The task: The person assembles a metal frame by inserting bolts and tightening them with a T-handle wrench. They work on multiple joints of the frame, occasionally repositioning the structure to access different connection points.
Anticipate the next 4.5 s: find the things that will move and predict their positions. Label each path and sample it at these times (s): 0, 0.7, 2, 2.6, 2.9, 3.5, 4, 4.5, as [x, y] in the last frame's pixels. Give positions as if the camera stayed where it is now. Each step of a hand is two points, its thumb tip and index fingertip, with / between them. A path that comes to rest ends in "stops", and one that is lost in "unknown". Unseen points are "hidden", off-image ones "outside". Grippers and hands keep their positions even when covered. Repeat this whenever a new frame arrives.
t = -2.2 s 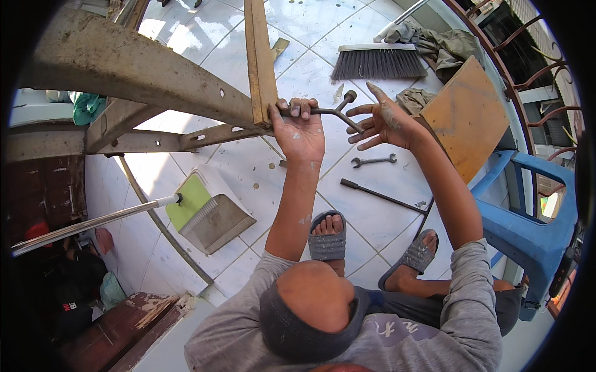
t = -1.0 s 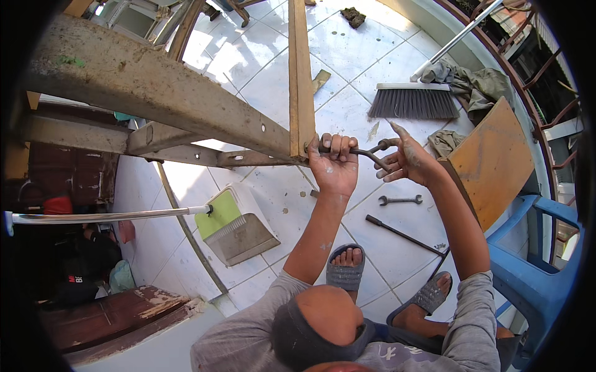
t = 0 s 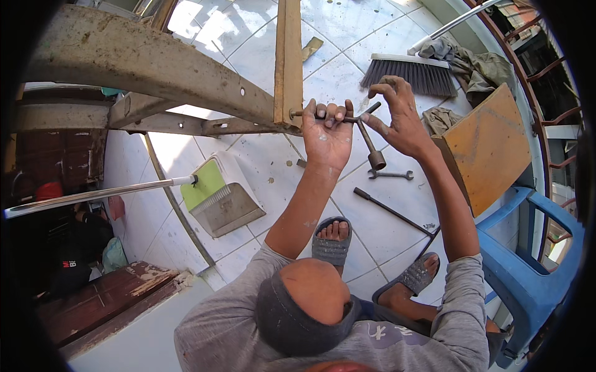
Y-shaped socket wrench: [359, 120] [349, 116] [325, 105] [331, 109] [353, 108] [345, 117] [354, 116] [345, 109]
left hand: [312, 102]/[318, 119] [257, 112]/[267, 115] [270, 106]/[281, 110] [269, 111]/[278, 114] [270, 107]/[274, 114] [269, 108]/[276, 115] [270, 109]/[276, 116] [317, 113]/[338, 116]
right hand: [366, 116]/[377, 93] [346, 118]/[335, 107] [302, 103]/[303, 119] [316, 98]/[319, 127] [338, 103]/[345, 115] [336, 123]/[335, 108] [349, 145]/[337, 104] [376, 139]/[340, 104]

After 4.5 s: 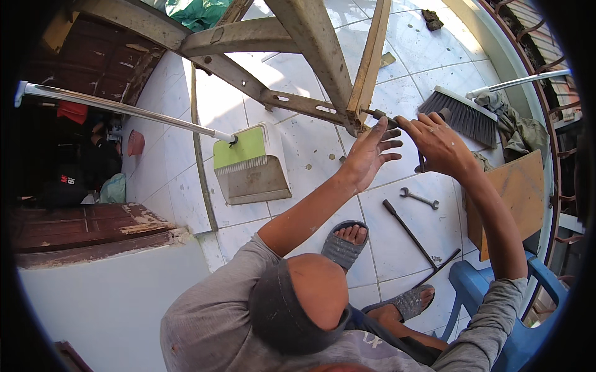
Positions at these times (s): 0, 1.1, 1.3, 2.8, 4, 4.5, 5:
Y-shaped socket wrench: [402, 126] [423, 139] [410, 140] [417, 124] [416, 138] [411, 139] [411, 146]
left hand: [381, 119]/[395, 129] [390, 104]/[397, 120] [376, 108]/[382, 125] [373, 96]/[373, 115] [371, 91]/[373, 111] [359, 95]/[371, 116] [374, 98]/[377, 115]
right hand: [419, 161]/[400, 119] [424, 181]/[424, 178] [403, 166]/[404, 189] [440, 101]/[439, 64] [428, 180]/[418, 141] [434, 133]/[401, 150] [409, 189]/[401, 177]

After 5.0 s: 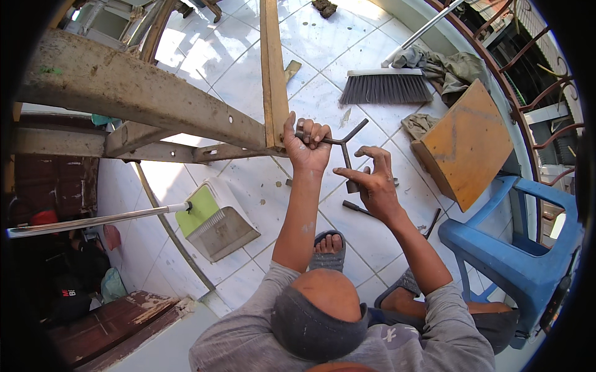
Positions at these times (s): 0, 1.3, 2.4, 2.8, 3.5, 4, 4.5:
Y-shaped socket wrench: [343, 142] [327, 121] [339, 123] [345, 120] [358, 120] [343, 159] [314, 169]
light wooden plank: [273, 70] [290, 92] [305, 111] [306, 109] [302, 108] stops
metal bolt: hidden [309, 133] [326, 132] [329, 131] [346, 139] hidden hidden
left hand: [289, 113]/[298, 128] [309, 149]/[296, 141] [323, 142]/[314, 138] [323, 140]/[312, 138] [321, 147]/[306, 142] [292, 151]/[278, 156] [260, 201]/[256, 201]
right hand: [358, 183]/[345, 177] [312, 126]/[319, 135] [326, 133]/[336, 130] [333, 136]/[338, 122] [347, 138]/[355, 134] [337, 164]/[340, 171] [311, 173]/[316, 174]

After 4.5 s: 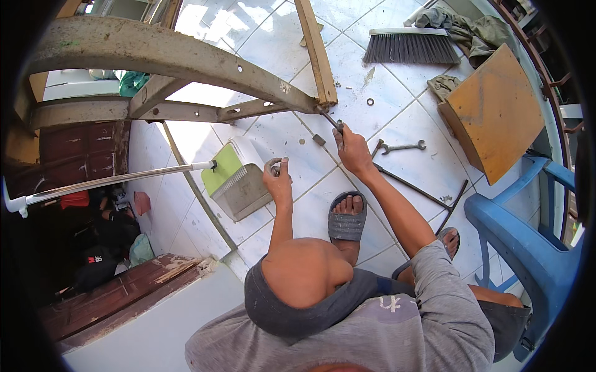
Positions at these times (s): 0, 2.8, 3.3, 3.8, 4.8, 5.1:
Y-shaped socket wrench: [337, 126] [190, 299] [122, 313] [61, 221] [58, 297] [85, 291]
right hand: [334, 130]/[340, 132] [185, 327]/[233, 344] [101, 262]/[131, 287] [34, 216]/[61, 203] unknown

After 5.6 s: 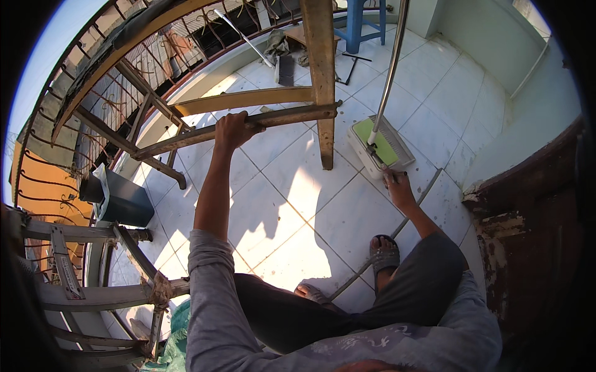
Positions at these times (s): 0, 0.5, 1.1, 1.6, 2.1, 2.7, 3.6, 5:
Y-shaped socket wrench: [389, 174] [371, 161] [364, 154] [371, 153] [370, 149] [395, 164] [365, 164] [416, 184]
left hand: [262, 130]/[245, 124] [297, 149]/[275, 146] [299, 159]/[272, 154] [308, 148]/[288, 145] [327, 122]/[305, 147] [361, 161]/[358, 174] [330, 123]/[322, 109] [311, 122]/[294, 139]
right hand: [383, 167]/[385, 185] [368, 152]/[362, 165] [366, 142]/[362, 159] [370, 144]/[362, 151] [365, 139]/[367, 138] [392, 155]/[386, 156] [362, 154]/[361, 163] [426, 188]/[431, 185]

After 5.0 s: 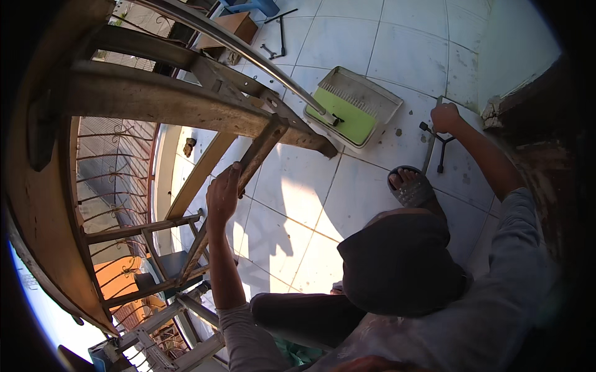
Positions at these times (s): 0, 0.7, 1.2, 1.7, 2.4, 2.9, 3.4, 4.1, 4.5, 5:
black T-handle wrench: [282, 35] [277, 31] [342, 27] [315, 149] [284, 245] [317, 235] [327, 226] [368, 200] [389, 195] [375, 191]
left hand: [237, 163]/[240, 181] [222, 162]/[228, 169] [230, 149]/[223, 151] [300, 157]/[321, 162] [233, 167]/[229, 163] [251, 156]/[244, 169] [251, 155]/[246, 167] [249, 156]/[242, 163] [240, 168]/[229, 172] [319, 213]/[311, 194]
right hand: [433, 129]/[438, 122] [286, 52]/[285, 53] [276, 16]/[277, 15] [314, 144]/[324, 154] [300, 126]/[312, 148] [299, 129]/[308, 150] [299, 130]/[306, 151] [357, 141]/[353, 157] [393, 165]/[394, 166] [449, 297]/[449, 289]

